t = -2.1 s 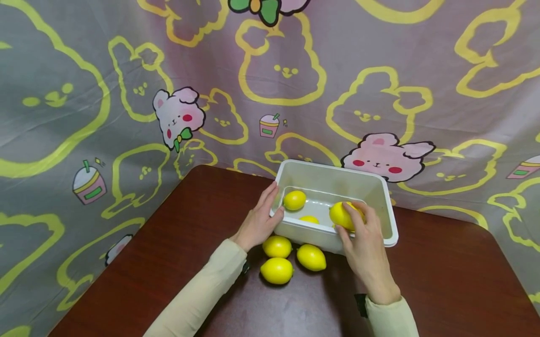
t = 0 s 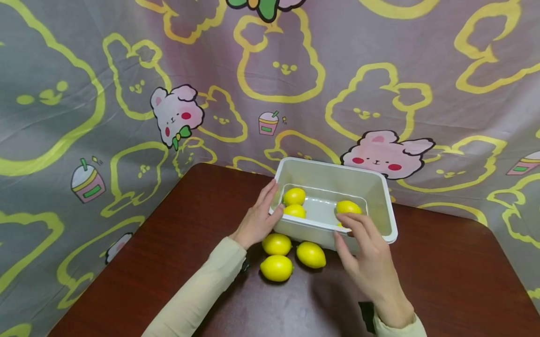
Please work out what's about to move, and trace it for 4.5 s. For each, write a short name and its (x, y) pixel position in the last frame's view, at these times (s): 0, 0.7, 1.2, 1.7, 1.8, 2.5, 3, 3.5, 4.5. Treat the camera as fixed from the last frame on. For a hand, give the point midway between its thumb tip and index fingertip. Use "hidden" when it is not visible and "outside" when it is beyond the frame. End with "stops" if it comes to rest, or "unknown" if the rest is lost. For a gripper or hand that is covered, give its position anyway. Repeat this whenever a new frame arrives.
yellow lemon: (310, 255) (310, 255) (310, 255) (310, 255) (310, 255) (312, 260) (323, 269) (331, 271) (332, 271)
right hand: (334, 226) (304, 260) (302, 259) (300, 260) (301, 260) (307, 267) (317, 274) (327, 277) (328, 275)

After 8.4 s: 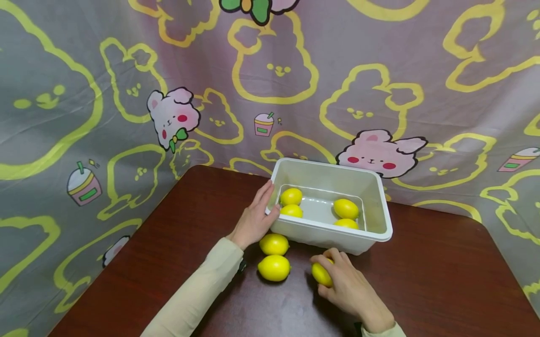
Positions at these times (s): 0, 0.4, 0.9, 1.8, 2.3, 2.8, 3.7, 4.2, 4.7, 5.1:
yellow lemon: (324, 272) (323, 271) (323, 266) (328, 252) (330, 243) (335, 229) (342, 212) (338, 207) (334, 207) (332, 208)
right hand: (315, 275) (314, 274) (313, 269) (316, 254) (322, 242) (330, 228) (341, 213) (337, 208) stops

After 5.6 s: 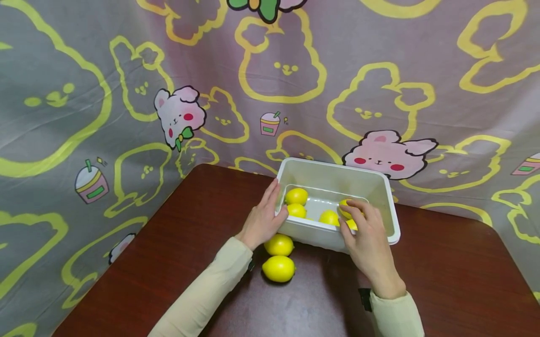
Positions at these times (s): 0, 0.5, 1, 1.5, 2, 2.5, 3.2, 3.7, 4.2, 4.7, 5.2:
yellow lemon: (278, 269) (278, 269) (278, 269) (278, 269) (278, 269) (278, 269) (281, 276) (290, 280) (310, 275) (320, 274) (321, 272)
right hand: (341, 215) (339, 218) (329, 223) (315, 245) (308, 254) (284, 270) (277, 279) (285, 283) (304, 277) (315, 276) (317, 275)

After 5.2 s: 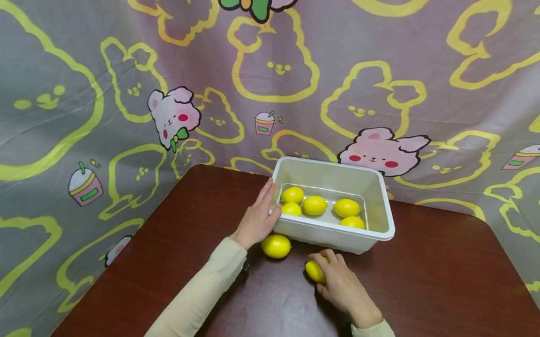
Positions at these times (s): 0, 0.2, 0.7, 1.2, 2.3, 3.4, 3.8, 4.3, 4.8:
yellow lemon: (317, 270) (317, 270) (317, 269) (317, 268) (317, 262) (321, 251) (323, 246) (331, 233) (337, 222)
right hand: (314, 273) (314, 273) (313, 272) (312, 269) (310, 261) (314, 252) (316, 247) (325, 234) (332, 224)

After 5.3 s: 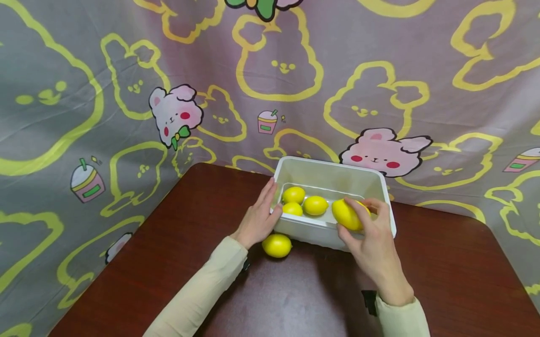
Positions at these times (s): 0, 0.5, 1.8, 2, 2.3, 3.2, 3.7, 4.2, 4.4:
yellow lemon: (349, 213) (351, 208) (332, 214) stops
left hand: (279, 193) (279, 193) (279, 192) (279, 193) (279, 193) (280, 195) (275, 211) (288, 256) (287, 258)
right hand: (342, 214) (344, 210) (343, 210) (350, 213) (362, 213) (376, 208) stops

